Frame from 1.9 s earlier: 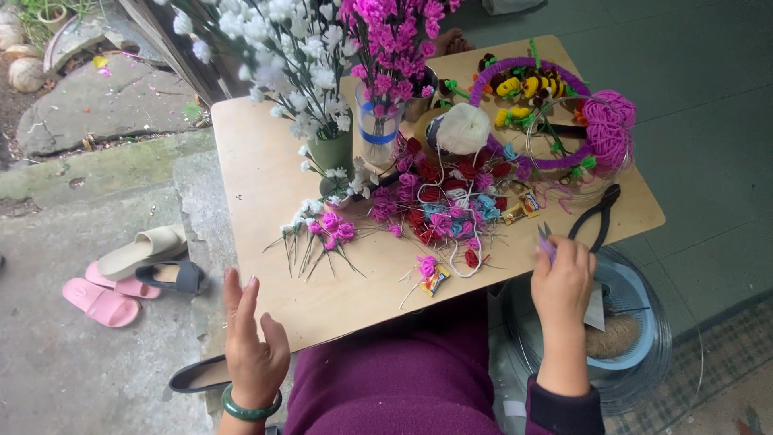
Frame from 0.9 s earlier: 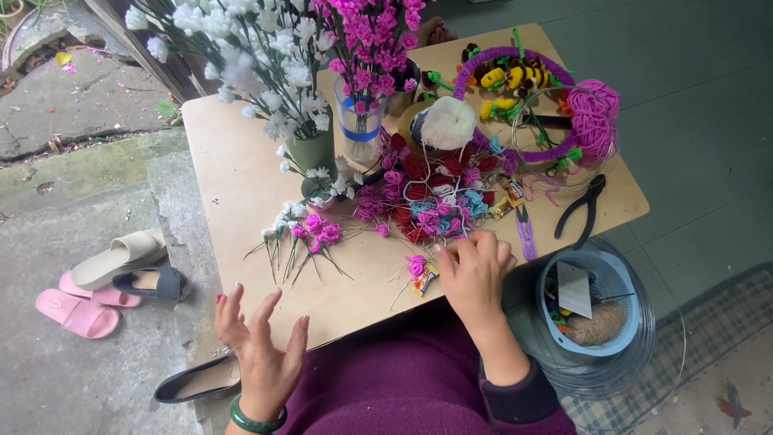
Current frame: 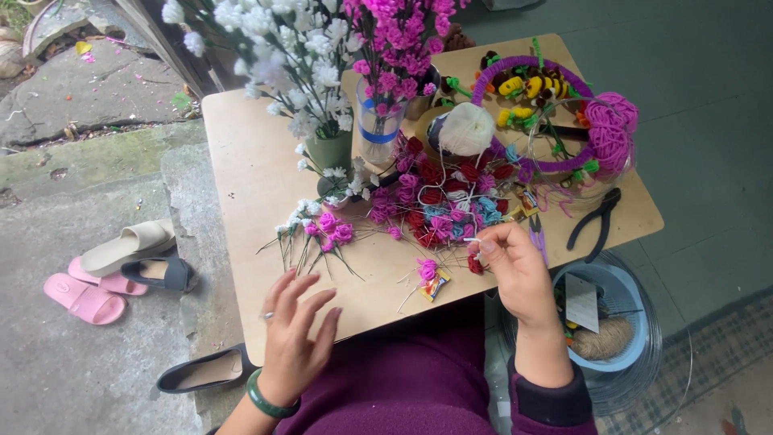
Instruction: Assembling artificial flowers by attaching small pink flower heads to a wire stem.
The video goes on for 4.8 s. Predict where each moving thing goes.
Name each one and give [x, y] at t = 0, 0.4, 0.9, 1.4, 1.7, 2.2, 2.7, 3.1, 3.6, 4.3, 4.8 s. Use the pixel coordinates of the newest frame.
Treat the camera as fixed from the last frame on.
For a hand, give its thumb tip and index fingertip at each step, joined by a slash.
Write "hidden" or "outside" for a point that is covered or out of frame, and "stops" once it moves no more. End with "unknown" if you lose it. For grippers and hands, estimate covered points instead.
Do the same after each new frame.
white yarn strand: [471, 237] [398, 294] [434, 258] [442, 260] [446, 260] [438, 255] [447, 254] [447, 254] [449, 254] [436, 255] [427, 252]
left hand: [340, 312]/[336, 294] [383, 294]/[397, 296] [389, 313]/[390, 312] [385, 296]/[394, 286] [381, 298]/[384, 286] [383, 322]/[384, 319] [390, 320]/[388, 311] [387, 298]/[402, 315] [390, 306]/[395, 320] [383, 301]/[391, 311] [385, 304]/[388, 311]
right hand: [483, 245]/[479, 243] [404, 291]/[404, 289] [397, 298]/[393, 297] [387, 301]/[388, 298] [393, 302]/[388, 293] [395, 317]/[391, 316] [405, 314]/[405, 312] [400, 316]/[406, 311] [405, 310]/[407, 307] [397, 313]/[389, 303] [380, 313]/[386, 314]

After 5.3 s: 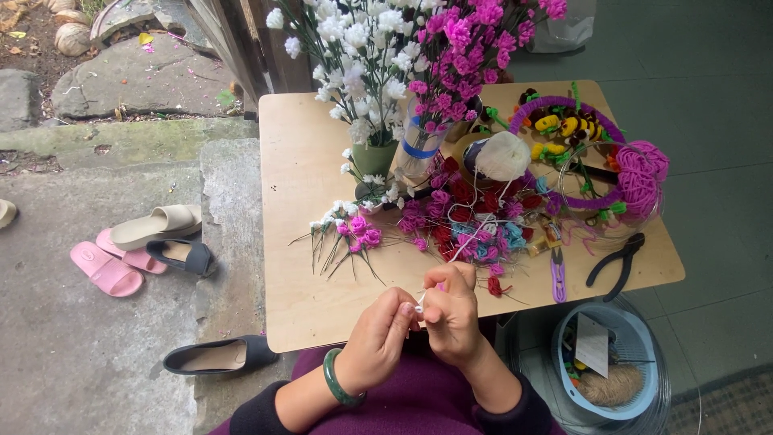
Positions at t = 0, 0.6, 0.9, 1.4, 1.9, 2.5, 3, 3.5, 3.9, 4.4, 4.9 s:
white yarn strand: [455, 257] [438, 270] [437, 271] [436, 274] [435, 277] [432, 274] [429, 276] [430, 272] [430, 270] [433, 270] [436, 274]
left hand: [411, 308]/[417, 317] [411, 313]/[416, 313] [409, 317]/[413, 314] [409, 327]/[410, 324] [413, 333]/[417, 327] [412, 334]/[417, 326] [405, 331]/[401, 333] [401, 332]/[401, 317] [413, 336]/[405, 325] [406, 322]/[403, 324] [405, 329]/[406, 325]
right hand: [421, 308]/[422, 319] [416, 310]/[413, 307] [418, 311]/[418, 303] [420, 320]/[421, 313] [418, 307]/[427, 330] [411, 311]/[420, 334] [415, 322]/[415, 324] [420, 322]/[417, 323] [415, 323]/[412, 323] [412, 329]/[410, 323] [428, 332]/[420, 317]

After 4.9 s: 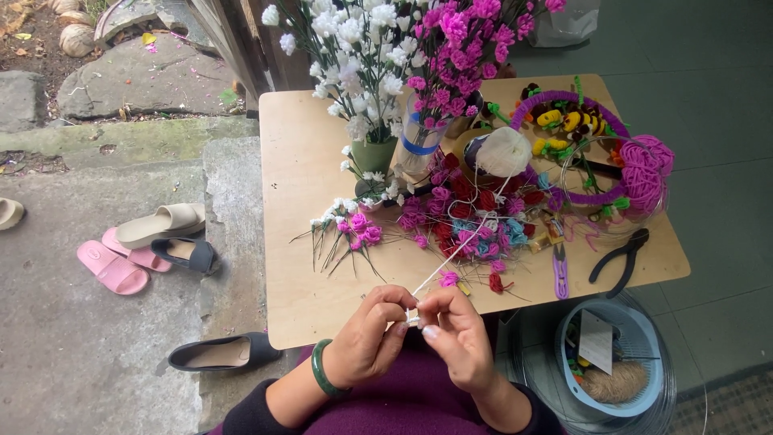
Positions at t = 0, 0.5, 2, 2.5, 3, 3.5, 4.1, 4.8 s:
white yarn strand: [436, 271] [436, 272] [436, 277] [435, 285] [447, 289] [452, 284] [454, 277] [454, 278]
left hand: [405, 326]/[406, 322] [408, 327]/[408, 319] [408, 328]/[408, 333] [411, 328]/[406, 330] [417, 331]/[420, 323] [417, 330]/[422, 336] [418, 333]/[423, 334] [417, 337]/[429, 331]
right hand: [428, 329]/[421, 314] [418, 321]/[414, 322] [438, 327]/[420, 325] [417, 323]/[411, 331] [427, 336]/[423, 338] [437, 341]/[442, 322] [426, 341]/[430, 329] [425, 338]/[430, 328]

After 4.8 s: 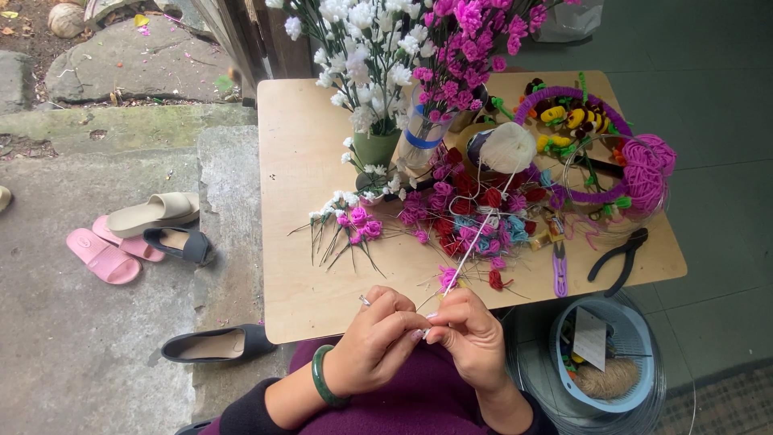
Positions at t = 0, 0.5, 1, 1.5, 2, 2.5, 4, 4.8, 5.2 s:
white yarn strand: [455, 274] [455, 274] [456, 273] [454, 270] [445, 276] [444, 276] [449, 276] [436, 274] [438, 270]
left hand: [418, 333]/[430, 327] [421, 346]/[424, 342] [412, 317]/[415, 322] [409, 305]/[413, 308] [409, 304]/[412, 309] [408, 305]/[411, 310] [412, 310]/[420, 298] [416, 309]/[421, 313] [418, 304]/[426, 305]
right hand: [425, 334]/[430, 324] [424, 342]/[427, 333] [432, 329]/[437, 319] [431, 315]/[430, 299] [418, 342]/[420, 331] [417, 345]/[418, 337] [414, 317]/[427, 310] [432, 318]/[429, 304] [431, 309]/[430, 297]

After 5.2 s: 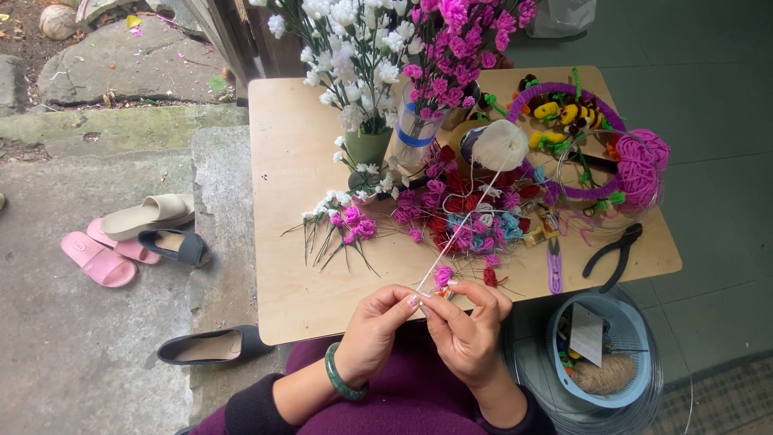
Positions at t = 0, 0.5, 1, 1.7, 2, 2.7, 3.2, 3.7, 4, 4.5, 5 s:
white yarn strand: [432, 267] [435, 268] [432, 271] [432, 270] [431, 271] [439, 267] [429, 261] [428, 271] [431, 272] [415, 267] [400, 252]
left hand: [413, 302]/[421, 303] [412, 300]/[418, 300] [412, 305]/[419, 307] [414, 306]/[421, 308] [413, 310]/[419, 314] [417, 316]/[427, 304] [417, 310]/[418, 316] [404, 306]/[409, 309] [394, 311]/[396, 323] [369, 296]/[371, 297] [374, 295]/[381, 293]
right hand: [426, 306]/[424, 295] [424, 304]/[423, 294] [422, 303]/[422, 293] [440, 301]/[424, 296] [421, 319]/[421, 302] [427, 309]/[425, 305] [421, 308]/[420, 306] [423, 316]/[434, 282] [389, 339]/[395, 310] [490, 298]/[507, 283] [463, 339]/[463, 326]

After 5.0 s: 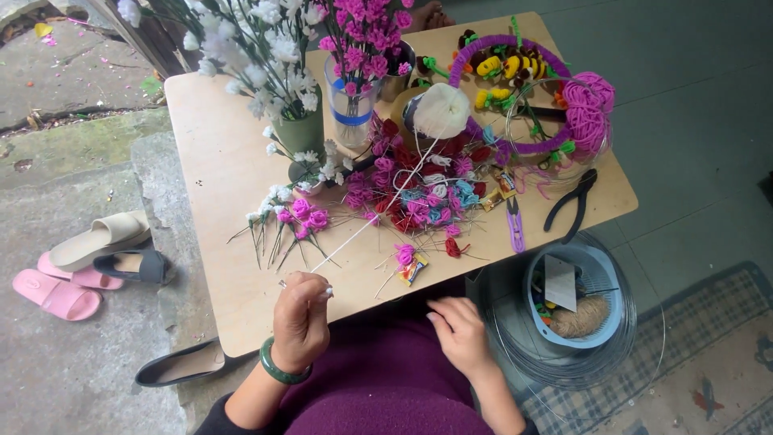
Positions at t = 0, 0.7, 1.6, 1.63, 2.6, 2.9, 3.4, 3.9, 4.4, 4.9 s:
white yarn strand: [345, 243] [341, 242] [371, 268] [372, 269] [372, 254] [378, 239] [379, 235] [368, 246] stops
dark green floral tape roll: hidden hidden [398, 336] [398, 338] [413, 335] [409, 324] [396, 310] [391, 318] [386, 319] hidden
left hand: [325, 291]/[330, 289] [330, 293]/[333, 292] [380, 345]/[388, 342] [380, 347]/[387, 347] [385, 314]/[386, 314] [389, 296]/[392, 297] [375, 281]/[377, 280] [366, 297]/[372, 283] [368, 301]/[372, 287] [362, 293]/[364, 288]
right hand: [433, 315]/[432, 302] [383, 308]/[391, 283] [402, 353]/[397, 348] [402, 353]/[396, 348] [401, 301]/[384, 281] [403, 292]/[395, 287] [392, 293]/[387, 293] [383, 293]/[379, 293] [382, 293]/[377, 290] [370, 293]/[367, 282]

